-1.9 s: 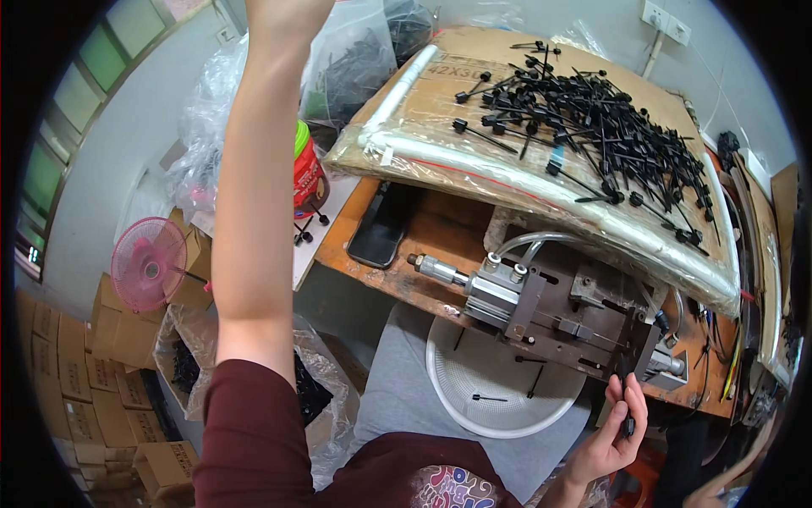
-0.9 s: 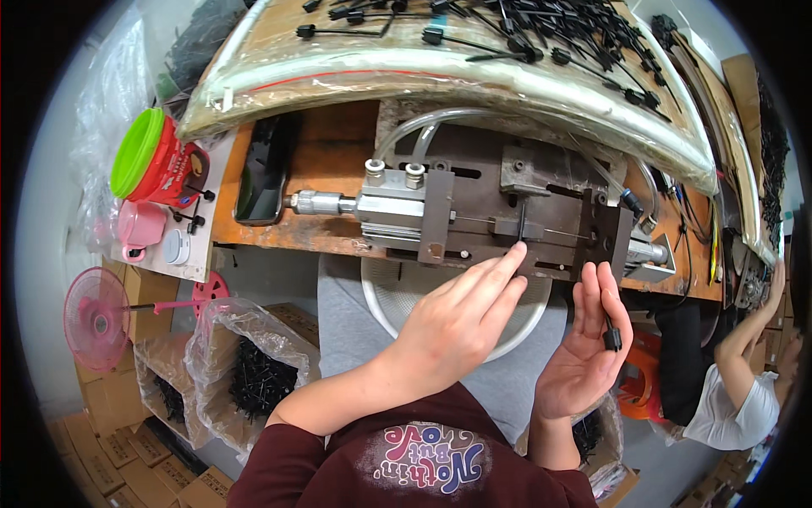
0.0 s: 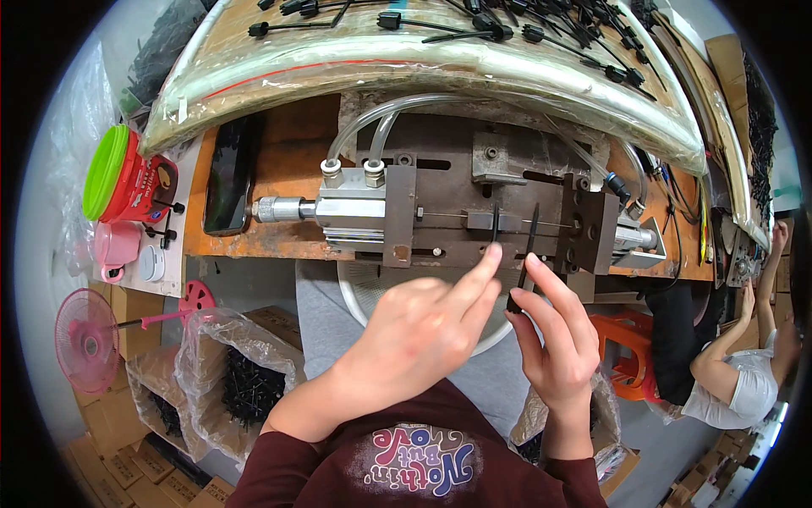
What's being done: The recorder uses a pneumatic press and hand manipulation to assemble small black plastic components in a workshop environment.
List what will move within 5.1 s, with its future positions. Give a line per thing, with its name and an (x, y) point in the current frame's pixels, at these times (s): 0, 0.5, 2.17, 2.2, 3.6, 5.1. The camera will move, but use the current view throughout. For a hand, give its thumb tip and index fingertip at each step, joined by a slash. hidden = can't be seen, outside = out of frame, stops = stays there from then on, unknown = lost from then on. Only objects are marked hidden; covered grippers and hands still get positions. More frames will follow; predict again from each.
black plastic pin with knob head: (496, 229) (432, 303) (432, 303) (432, 303) (432, 303) hidden
black plastic pin with knob head: (525, 260) (496, 218) (432, 307) (432, 307) (432, 307) hidden
bunch of black plastic pins: hidden hidden hidden hidden (549, 2) (591, 199)
left hand: (468, 311)/(481, 288) (487, 391)/(479, 377) unknown
right hand: (513, 310)/(522, 292) (501, 293)/(498, 271) (438, 357)/(433, 342) (439, 357)/(434, 342) (548, 17)/outside (591, 154)/(566, 200)

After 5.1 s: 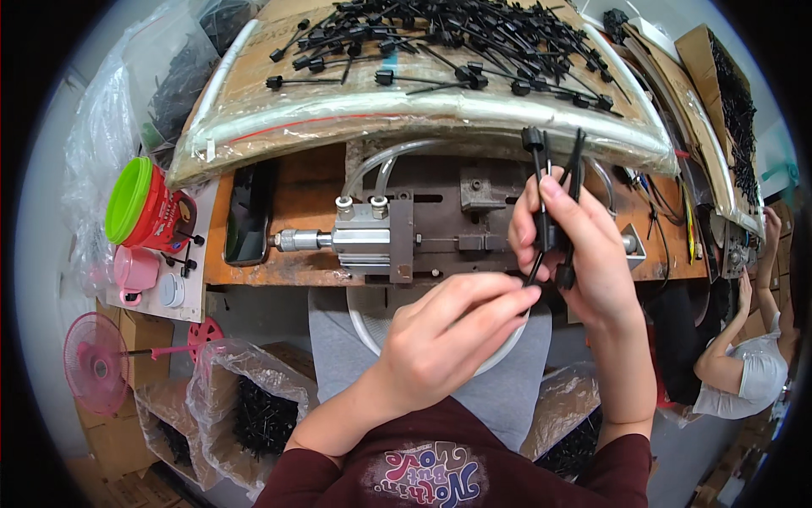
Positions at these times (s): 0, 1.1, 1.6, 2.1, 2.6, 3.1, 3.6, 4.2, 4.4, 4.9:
bunch of black plastic pins: (556, 210) (597, 314) (591, 319) (580, 302) (577, 311) (577, 313) (570, 317) (547, 331) (550, 333) (546, 327)
black plastic pin with knob head: (538, 264) (484, 241) (490, 311) (490, 311) (490, 311) (490, 311) (490, 311) hidden hidden hidden
black plastic pin with knob head: hidden (560, 299) (516, 347) (532, 336) (523, 346) (518, 348) (512, 341) (481, 241) (482, 241) (480, 253)
left hand: (514, 322)/(530, 293) (480, 304)/(485, 285) (492, 374)/(512, 333) (484, 395)/(496, 379) (485, 399)/(494, 380) (482, 400)/(490, 382) (479, 391)/(489, 370) (479, 301)/(483, 281) (479, 301)/(483, 281) (506, 390)/(517, 364)
right hand: (551, 173)/(535, 214) (567, 331)/(560, 309) (545, 352)/(541, 334) (553, 312)/(533, 307) (540, 322)/(524, 318) (535, 330)/(531, 329) (539, 312)/(523, 318) (547, 313)/(516, 322) (552, 312)/(519, 335) (524, 318)/(505, 324)

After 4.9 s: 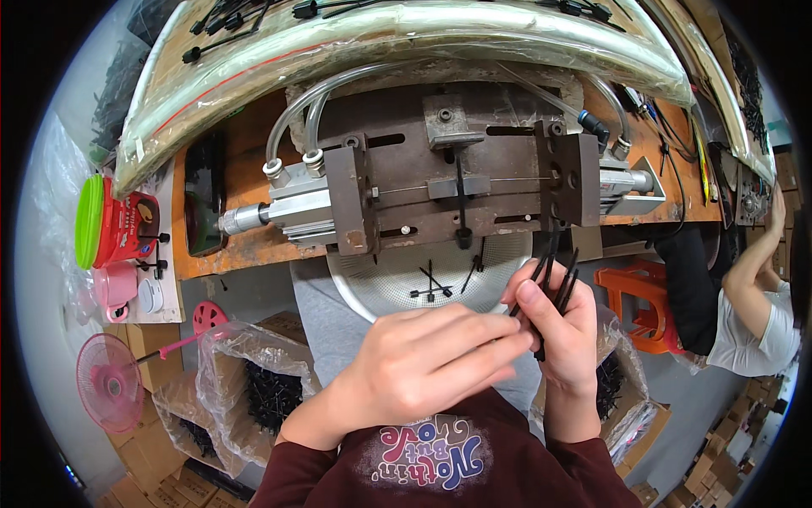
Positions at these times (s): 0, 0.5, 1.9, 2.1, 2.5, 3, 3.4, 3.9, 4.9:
bunch of black plastic pins: (551, 290) (554, 304) (521, 302) (533, 297) (551, 303) (547, 321) (547, 313) hidden hidden
black plastic pin with knob head: (514, 311) (464, 191) hidden hidden hidden hidden hidden hidden hidden
black plastic pin with knob head: hidden hidden (501, 260) (490, 234) (462, 187) (465, 209) (465, 209) hidden hidden
black plastic pin with knob head: hidden hidden hidden hidden hidden (541, 315) (502, 290) (461, 189) (464, 204)
black plastic pin with knob head: hidden hidden hidden hidden hidden (548, 335) (558, 320) (569, 300) (539, 307)
left hand: (505, 368)/(516, 341) (470, 271)/(466, 247) (482, 329)/(501, 305) (469, 310)/(487, 282) (461, 265)/(467, 237) (488, 329)/(505, 302) (474, 310)/(488, 276) (463, 263)/(467, 239) (493, 363)/(520, 337)
right hand: (522, 279)/(500, 287) (566, 260)/(513, 303) (518, 257)/(462, 262) (544, 249)/(491, 246) (569, 257)/(516, 286) (574, 267)/(497, 270) (572, 254)/(499, 266) (599, 264)/(534, 270) (549, 266)/(513, 299)

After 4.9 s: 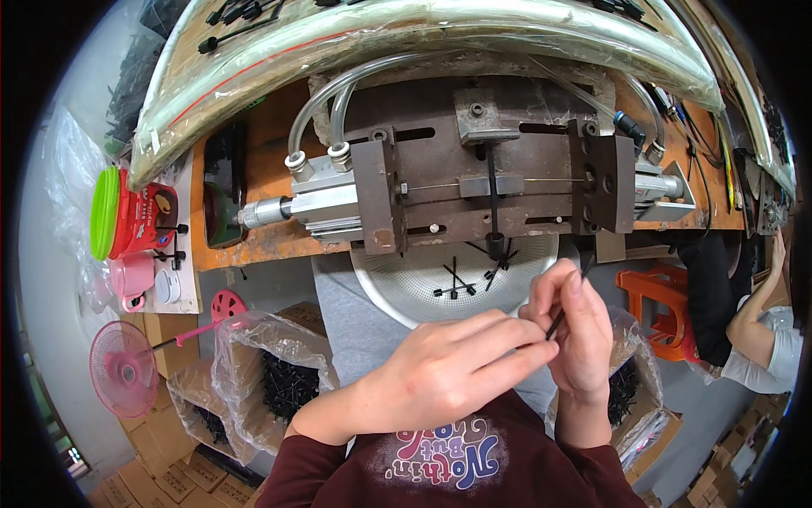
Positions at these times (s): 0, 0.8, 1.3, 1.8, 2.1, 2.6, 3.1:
black plastic pin with knob head: (563, 311) (486, 181) (464, 218) hidden hidden hidden hidden
left hand: (516, 368)/(545, 343) (486, 267)/(492, 238) (453, 345)/(460, 323) (437, 340)/(441, 317) (441, 336)/(445, 314) (193, 222)/(198, 239) (257, 159)/(210, 142)
right hand: (578, 271)/(540, 304) (528, 308)/(519, 302) (456, 345)/(451, 330) (466, 335)/(460, 324) (472, 332)/(458, 323) (464, 338)/(448, 324) (459, 339)/(449, 325)

